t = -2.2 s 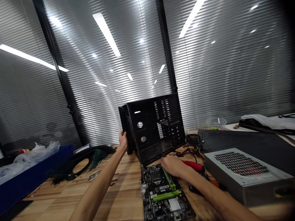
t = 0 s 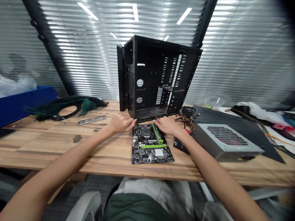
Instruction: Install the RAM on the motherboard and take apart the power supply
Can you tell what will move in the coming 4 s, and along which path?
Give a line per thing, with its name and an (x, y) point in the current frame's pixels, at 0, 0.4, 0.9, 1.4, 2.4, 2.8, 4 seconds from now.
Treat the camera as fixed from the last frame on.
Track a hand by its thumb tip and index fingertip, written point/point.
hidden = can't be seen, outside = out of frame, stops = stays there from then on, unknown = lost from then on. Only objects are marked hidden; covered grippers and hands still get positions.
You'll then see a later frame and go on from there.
left hand: (136, 121)/(129, 124) (135, 121)/(129, 124) (136, 122)/(129, 124) (136, 123)/(128, 128) (137, 125)/(129, 129) (137, 126)/(130, 129) (139, 127)/(131, 130)
right hand: (154, 121)/(158, 125) (162, 119)/(161, 121) (158, 125)/(159, 125) (154, 128)/(157, 130) (152, 126)/(156, 129) (152, 126)/(157, 128) (152, 129)/(156, 130)

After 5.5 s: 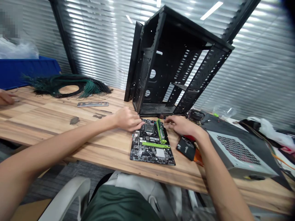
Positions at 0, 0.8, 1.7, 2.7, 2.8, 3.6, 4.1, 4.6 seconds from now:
left hand: (144, 123)/(135, 123) (143, 123)/(134, 124) (145, 124)/(138, 124) (154, 120)/(149, 125) (153, 122)/(149, 124) (152, 124)/(151, 126) (150, 122)/(148, 125) (149, 120)/(147, 124)
right hand: (168, 125)/(165, 124) (163, 120)/(160, 122) (165, 118)/(163, 119) (162, 117)/(161, 118) (162, 118)/(161, 119) (164, 118)/(163, 120) (165, 121)/(165, 122) (165, 123)/(164, 125)

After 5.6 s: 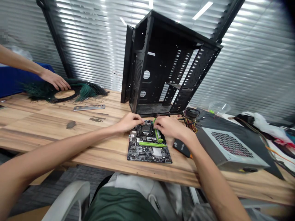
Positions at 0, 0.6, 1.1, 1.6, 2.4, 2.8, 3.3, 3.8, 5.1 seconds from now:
left hand: (145, 121)/(144, 125) (146, 120)/(144, 124) (146, 121)/(144, 125) (145, 120)/(144, 125) (146, 119)/(144, 124) (145, 119)/(143, 122) (147, 122)/(145, 123) (147, 135)/(151, 137) (151, 128)/(150, 129)
right hand: (156, 126)/(155, 129) (156, 124)/(152, 125) (156, 128)/(151, 129) (156, 126)/(154, 125) (166, 126)/(161, 124) (163, 120)/(160, 122) (166, 122)/(160, 121) (162, 123)/(158, 123) (163, 121)/(161, 120)

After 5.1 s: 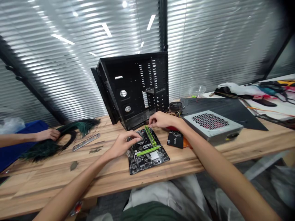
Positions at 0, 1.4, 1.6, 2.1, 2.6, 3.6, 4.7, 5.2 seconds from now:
left hand: (140, 139)/(141, 139) (131, 127)/(132, 128) (131, 127)/(132, 128) (132, 128)/(133, 131) (134, 133)/(136, 137) (138, 138)/(139, 139) (139, 145)/(144, 139) (140, 147)/(145, 141)
right hand: (151, 127)/(150, 126) (148, 113)/(147, 114) (150, 107)/(147, 109) (151, 102)/(148, 101) (148, 111)/(147, 109) (149, 107)/(147, 106) (149, 108)/(146, 108) (144, 116)/(142, 116)

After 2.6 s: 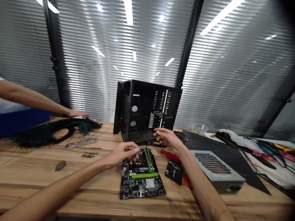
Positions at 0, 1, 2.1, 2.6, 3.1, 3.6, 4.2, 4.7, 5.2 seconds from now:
left hand: (141, 150)/(139, 154) (143, 157)/(141, 158) (137, 164)/(144, 160) (138, 166)/(144, 161) (139, 168)/(144, 162) (138, 170)/(138, 165) (140, 171)/(143, 161) stops
right hand: (156, 132)/(154, 130) (159, 129)/(156, 127) (158, 130)/(155, 128) (152, 136)/(149, 135) (144, 157)/(142, 155) (139, 165)/(142, 162) (143, 157)/(143, 158) (143, 153)/(143, 154) (148, 149)/(147, 151)

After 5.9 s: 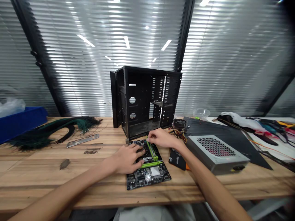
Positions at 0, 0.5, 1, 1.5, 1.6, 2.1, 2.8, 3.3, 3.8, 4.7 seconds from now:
right hand: (147, 140)/(149, 141) (148, 140)/(148, 142) (148, 136)/(148, 138) (148, 136)/(148, 138) (147, 137)/(148, 140) (148, 131)/(149, 134) (151, 125)/(151, 127) (147, 133)/(148, 136) (146, 138)/(149, 140) (147, 148)/(150, 150)

